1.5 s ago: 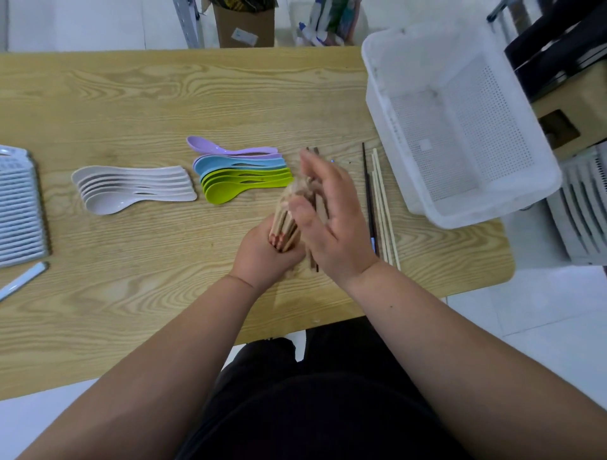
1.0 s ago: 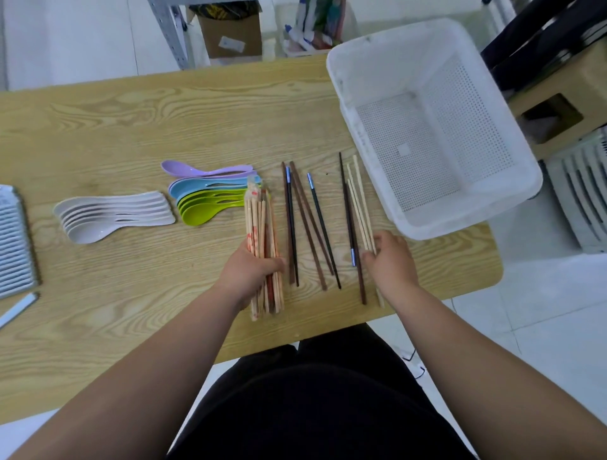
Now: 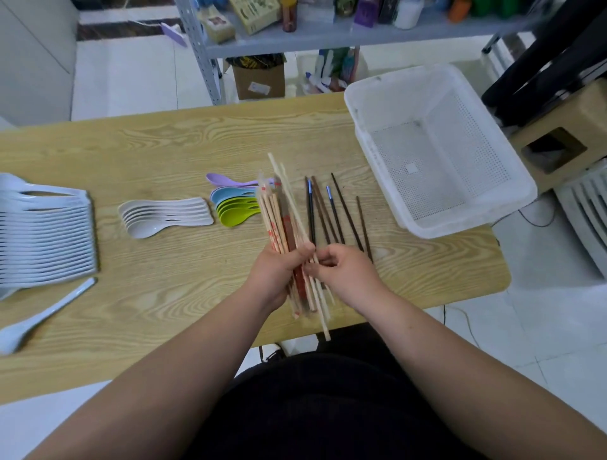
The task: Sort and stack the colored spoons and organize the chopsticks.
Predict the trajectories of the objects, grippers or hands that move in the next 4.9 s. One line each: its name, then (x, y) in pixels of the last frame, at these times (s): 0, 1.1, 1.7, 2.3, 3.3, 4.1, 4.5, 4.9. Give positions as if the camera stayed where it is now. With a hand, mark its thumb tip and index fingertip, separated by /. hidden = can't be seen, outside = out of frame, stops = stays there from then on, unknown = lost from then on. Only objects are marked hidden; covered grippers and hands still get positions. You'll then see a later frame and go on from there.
bundle of wrapped wooden chopsticks: (283, 247) (284, 237) (310, 227) (299, 233) (287, 242) (241, 209) (215, 203) (234, 197)
bunch of long pale chopsticks: (302, 242) (296, 224) (324, 211) (312, 218) (301, 229) (246, 206) (220, 201) (244, 195)
bunch of dark chopsticks: (332, 226) (332, 226) (339, 230) (335, 233) (326, 233) (262, 211) (247, 202) (253, 185)
left hand: (318, 246)/(306, 240) (308, 245)/(293, 237) (331, 237)/(318, 228) (320, 239)/(307, 233) (315, 246)/(309, 236) (275, 207)/(267, 206) (252, 191)/(245, 191) (271, 181)/(263, 180)
right hand: (303, 265)/(313, 261) (357, 250)/(371, 236) (332, 243)/(343, 219) (344, 238)/(354, 226) (323, 243)/(327, 241) (275, 251)/(267, 253) (306, 229)/(290, 240) (303, 216)/(296, 211)

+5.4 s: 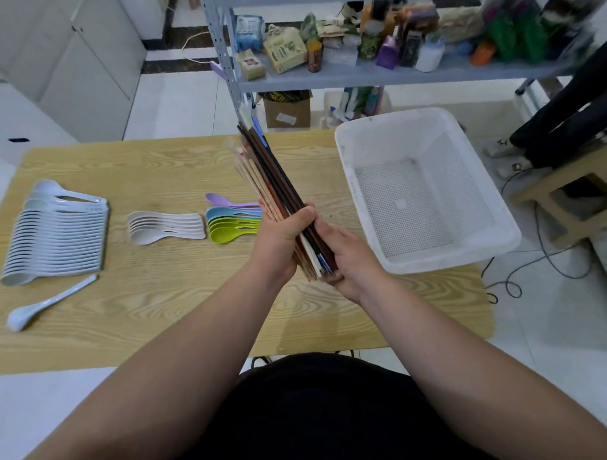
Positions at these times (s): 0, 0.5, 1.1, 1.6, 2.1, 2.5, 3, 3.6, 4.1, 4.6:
bundle of wrapped wooden chopsticks: (277, 214) (317, 234) (314, 242) (302, 224) (311, 226) (309, 229) (311, 225) (308, 223) stops
bunch of long pale chopsticks: (287, 209) (336, 197) (326, 219) (309, 205) hidden hidden hidden hidden hidden hidden
bunch of dark chopsticks: (288, 197) (339, 224) (333, 228) (313, 216) hidden hidden hidden hidden hidden hidden
left hand: (315, 212)/(306, 206) (338, 255)/(322, 235) (328, 235)/(321, 226) (313, 234)/(299, 218) (311, 218)/(301, 211) (308, 227)/(295, 210) (308, 233)/(300, 213) (319, 279)/(310, 236) (315, 263)/(312, 231) (314, 268)/(312, 232)
right hand: (313, 215)/(317, 230) (314, 223)/(328, 173) (297, 238)/(310, 218) (289, 191)/(299, 187) (322, 210)/(318, 200) (318, 218)/(315, 209) (318, 242)/(323, 227) (321, 284)/(324, 246) (323, 265)/(326, 243) (322, 265)/(323, 240)

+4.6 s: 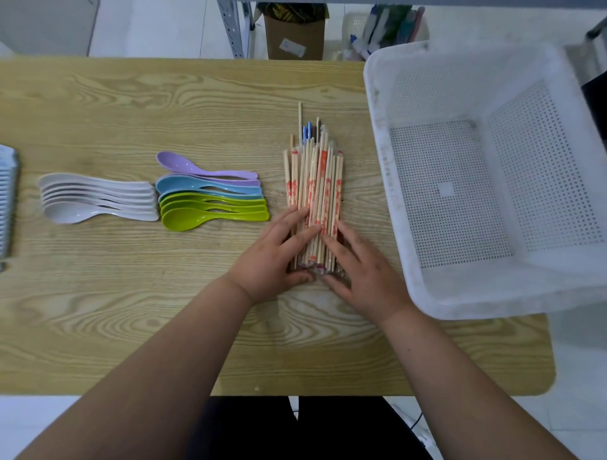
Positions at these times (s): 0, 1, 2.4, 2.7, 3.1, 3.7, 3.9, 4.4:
bundle of wrapped wooden chopsticks: (315, 204) (315, 204) (317, 202) (312, 198) (312, 192) stops
purple plastic spoon: (199, 171) (199, 171) (199, 171) (199, 171) (191, 168) (200, 178) (206, 186) (212, 187)
left hand: (312, 274)/(314, 223) (294, 271)/(303, 228) (313, 288)/(303, 232) (266, 257)/(270, 216) (196, 214)/(173, 138) (185, 207)/(181, 184) (187, 205)/(186, 190) (186, 209)/(188, 184)
right hand: (324, 272)/(328, 235) (322, 272)/(320, 230) (317, 283)/(334, 229) (300, 267)/(315, 220) (213, 220)/(212, 170) (211, 209)/(218, 183) (211, 205)/(224, 182) (234, 185)/(235, 183)

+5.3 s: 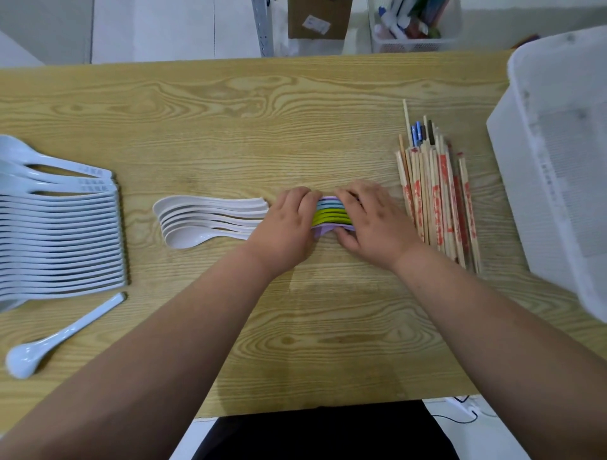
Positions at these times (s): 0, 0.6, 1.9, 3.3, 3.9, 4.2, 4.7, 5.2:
stack of colored spoons: (328, 212) (331, 208) (336, 206) (327, 217) (343, 210) stops
purple plastic spoon: (324, 229) (326, 223) (329, 220) (319, 235) (338, 233) stops
light blue soup spoon: (61, 337) (61, 337) (61, 337) (61, 337) (61, 337) (61, 337) (42, 343) (32, 317)
left hand: (317, 225)/(312, 196) (315, 219)/(312, 193) (321, 221)/(318, 196) (275, 237)/(261, 191) (174, 295)/(181, 257) (113, 379)/(125, 339) (36, 375)/(32, 336) (23, 333)/outside
right hand: (336, 224)/(341, 190) (333, 218)/(338, 184) (335, 215)/(343, 185) (315, 235)/(322, 186) (232, 290)/(234, 253) (162, 358)/(170, 329) (105, 347)/(95, 327) (79, 312)/(95, 312)

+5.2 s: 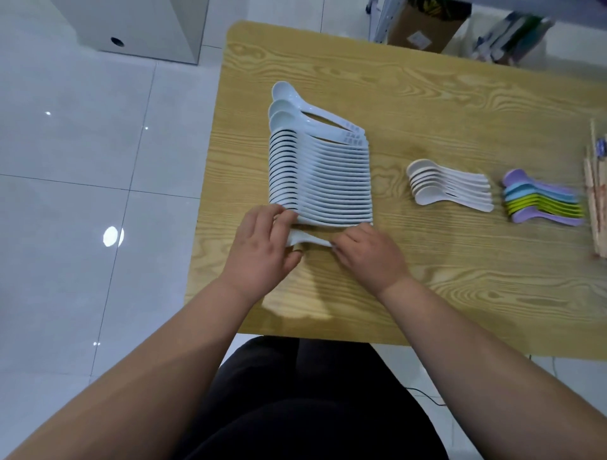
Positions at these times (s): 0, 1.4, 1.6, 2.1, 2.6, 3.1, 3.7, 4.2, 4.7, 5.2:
light blue soup spoon: (303, 238) (328, 225) (328, 226) (330, 228) (326, 225) (327, 224) (328, 225) (330, 227) (335, 228) (335, 228)
left hand: (295, 250)/(286, 214) (318, 225)/(322, 189) (324, 228)/(320, 189) (324, 228)/(324, 189) (321, 227)/(320, 188) (323, 228)/(321, 189) (324, 229)/(321, 189) (324, 235)/(322, 189) (328, 236)/(326, 189) (328, 214)/(330, 186)
right hand: (335, 242)/(341, 245) (319, 127)/(301, 115) (317, 131)/(307, 117) (307, 135)/(302, 117) (309, 138)/(305, 116) (307, 139)/(303, 117) (306, 143)/(306, 116) (308, 142)/(313, 110) (311, 142)/(316, 110) (349, 199)/(350, 167)

